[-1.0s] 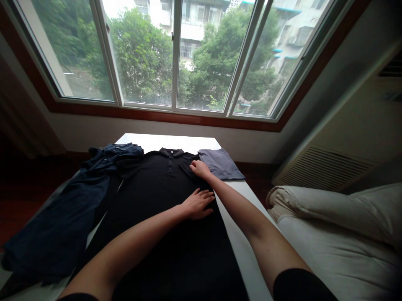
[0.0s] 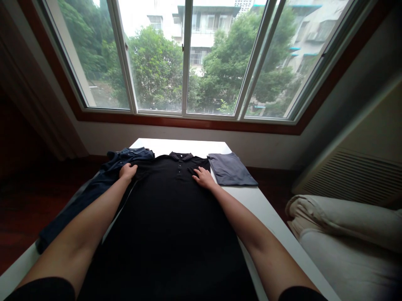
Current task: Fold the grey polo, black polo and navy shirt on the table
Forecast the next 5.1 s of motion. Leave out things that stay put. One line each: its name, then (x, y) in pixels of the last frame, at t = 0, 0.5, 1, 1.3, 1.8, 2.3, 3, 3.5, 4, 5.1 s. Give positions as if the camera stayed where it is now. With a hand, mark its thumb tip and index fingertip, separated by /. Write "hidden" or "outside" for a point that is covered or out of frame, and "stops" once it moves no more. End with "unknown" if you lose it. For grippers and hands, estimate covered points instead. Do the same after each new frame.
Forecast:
black polo shirt: (175, 211) (176, 212) (176, 213) (176, 213) (174, 214) (174, 214) (177, 213) (172, 211) (166, 215) (164, 216)
left hand: (138, 166)/(135, 169) (163, 173)/(162, 170) (159, 171)/(154, 166) (158, 171)/(156, 167) (155, 187)/(156, 179) (202, 245)/(209, 235) (240, 288)/(242, 286) (240, 299)/(245, 295) (219, 294)/(217, 289) outside/(228, 299)
right hand: (194, 176)/(195, 170) (195, 178)/(196, 171) (195, 178)/(197, 171) (196, 177)/(198, 171) (199, 187)/(199, 178) (221, 179)/(217, 178) (210, 168)/(210, 165) (204, 167)/(205, 162) (195, 160)/(197, 156) (180, 172)/(182, 166)

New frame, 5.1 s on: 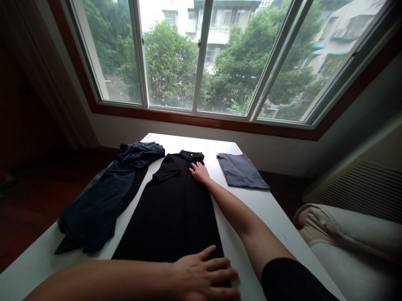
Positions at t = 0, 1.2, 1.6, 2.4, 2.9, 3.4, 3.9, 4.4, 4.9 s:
black polo shirt: (178, 209) (183, 205) (193, 206) (195, 209) (193, 214) (193, 222) (193, 222) (193, 222) (192, 225)
left hand: outside/(240, 296) (171, 159)/(171, 155) (180, 155)/(177, 151) (195, 164)/(192, 160) (188, 175)/(188, 168) (201, 204)/(201, 190) outside/(220, 282) outside (162, 288)/(184, 278)
right hand: (190, 169)/(192, 163) (138, 265)/(146, 262) (177, 260)/(184, 267) outside/(190, 282) outside/(183, 284) (239, 280)/(222, 271) outside/(212, 293) outside/(216, 298) (227, 296)/(218, 289)

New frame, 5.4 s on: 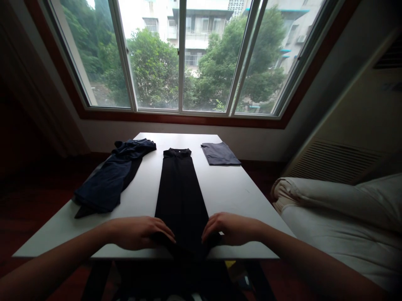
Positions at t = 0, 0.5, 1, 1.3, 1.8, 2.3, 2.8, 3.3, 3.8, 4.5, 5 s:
black polo shirt: (180, 196) (179, 220) (178, 197) (179, 194) (177, 202) (185, 194) (192, 180) (191, 177) (191, 177) (194, 175) (209, 173)
left hand: (158, 244)/(179, 245) (151, 234)/(160, 238) unknown
right hand: (216, 242)/(202, 246) (233, 236)/(226, 236) (189, 167)/(191, 169) (190, 166)/(192, 164) (189, 173)/(191, 170) (201, 160)/(199, 157) (200, 166)/(198, 163) (209, 201)/(200, 192) (204, 194)/(198, 191) (219, 186)/(212, 184) (235, 133)/(237, 131)

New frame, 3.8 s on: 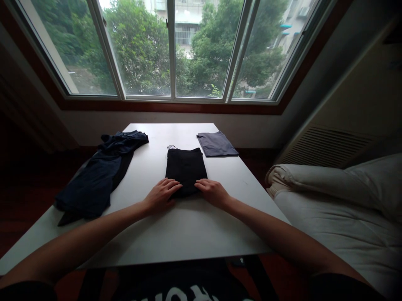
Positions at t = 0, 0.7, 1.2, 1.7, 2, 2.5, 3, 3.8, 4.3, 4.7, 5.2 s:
black polo shirt: (186, 172) (190, 171) (206, 168) (226, 111) (220, 142) (215, 142) stops
navy button-up shirt: (97, 173) (97, 173) (97, 173) (97, 173) (97, 173) (97, 173) (97, 173) (87, 173) (88, 175) (138, 175) (167, 199)
left hand: (173, 198)/(183, 187) (170, 175)/(170, 175) unknown
right hand: (200, 190)/(195, 187) (217, 183)/(209, 182) (236, 123)/(238, 121) unknown

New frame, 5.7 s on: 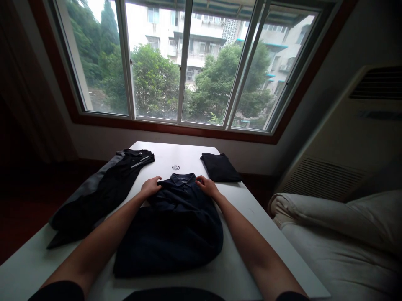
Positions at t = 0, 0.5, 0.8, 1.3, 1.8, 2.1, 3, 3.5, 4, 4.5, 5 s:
navy button-up shirt: (175, 224) (173, 223) (168, 212) (168, 213) (170, 214) (170, 214) (170, 210) (167, 209) (169, 209) (173, 209) (169, 202)
left hand: (161, 186)/(161, 180) (157, 181)/(157, 179) (146, 172)/(146, 168) (167, 179)/(169, 179) (175, 200)/(174, 199) (170, 201)/(175, 198) (160, 184)/(155, 179) (159, 180)/(160, 177) (171, 195)/(167, 189) (167, 200)/(170, 196) (160, 190)/(161, 184)
right hand: (196, 182)/(196, 181) (192, 182)/(196, 185) (215, 175)/(213, 177) (187, 186)/(186, 188) (212, 175)/(210, 177) (205, 174)/(204, 176) (214, 169)/(214, 168) (216, 173)/(213, 171) (188, 192)/(190, 196) (201, 174)/(203, 185) (181, 191)/(183, 192)

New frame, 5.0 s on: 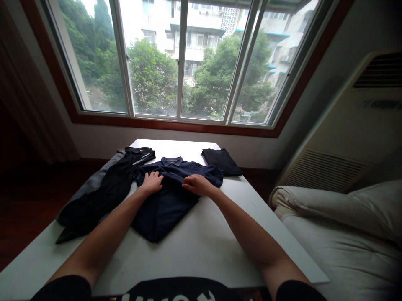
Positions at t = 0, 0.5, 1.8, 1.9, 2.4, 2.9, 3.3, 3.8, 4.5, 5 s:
navy button-up shirt: (171, 196) (168, 199) (179, 211) (181, 216) (180, 211) (179, 216) (177, 214) (177, 210) (177, 213) (181, 217)
left hand: (162, 186)/(162, 180) (161, 188)/(160, 187) (178, 208)/(175, 204) (181, 213)/(177, 207) (199, 249)/(195, 245) (169, 182)/(164, 176) (170, 180)/(165, 173) (166, 172)/(163, 168) (169, 201)/(171, 189) (167, 220)/(164, 216)
right hand: (182, 186)/(184, 187) (174, 201)/(173, 184) (192, 184)/(193, 181) (192, 185)/(192, 181) (193, 183)/(194, 179) (193, 183)/(195, 177) (192, 182)/(194, 176) (190, 175)/(192, 170) (189, 195)/(190, 186) (195, 204)/(195, 197)

